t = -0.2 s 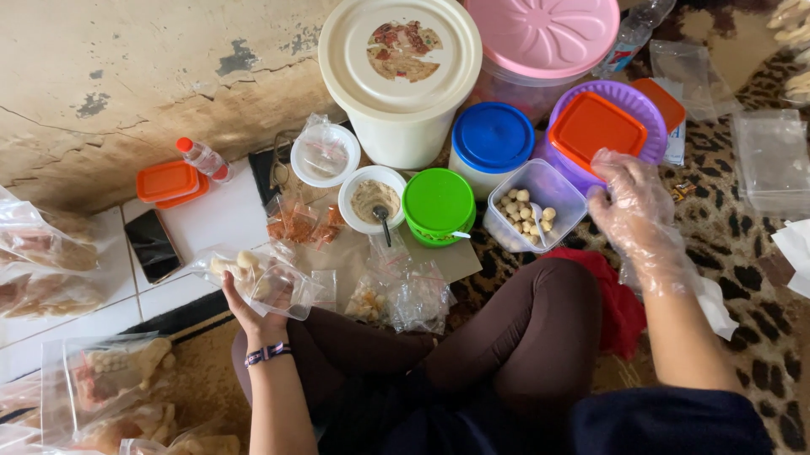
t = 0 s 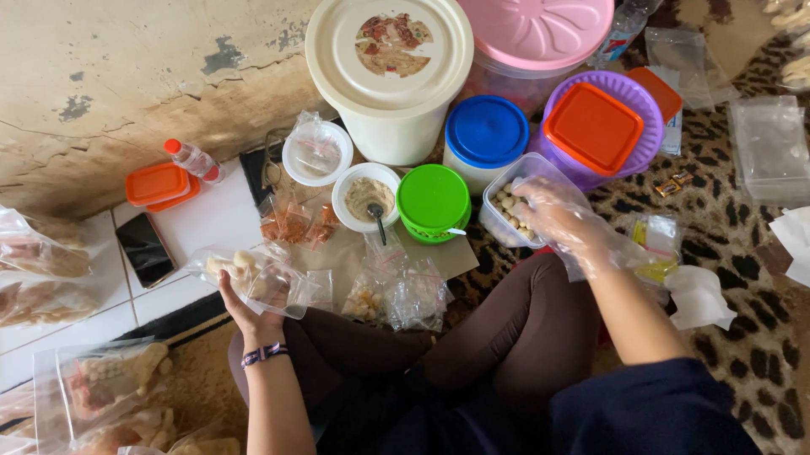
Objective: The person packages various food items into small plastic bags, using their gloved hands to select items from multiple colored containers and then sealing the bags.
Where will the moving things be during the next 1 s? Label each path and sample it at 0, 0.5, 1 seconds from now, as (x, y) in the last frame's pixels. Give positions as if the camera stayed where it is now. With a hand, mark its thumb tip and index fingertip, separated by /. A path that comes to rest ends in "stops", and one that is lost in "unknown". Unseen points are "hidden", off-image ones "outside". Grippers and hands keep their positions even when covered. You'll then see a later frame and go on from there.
right hand: (520, 204)/(516, 197) (508, 215)/(506, 211) (507, 209)/(508, 193)

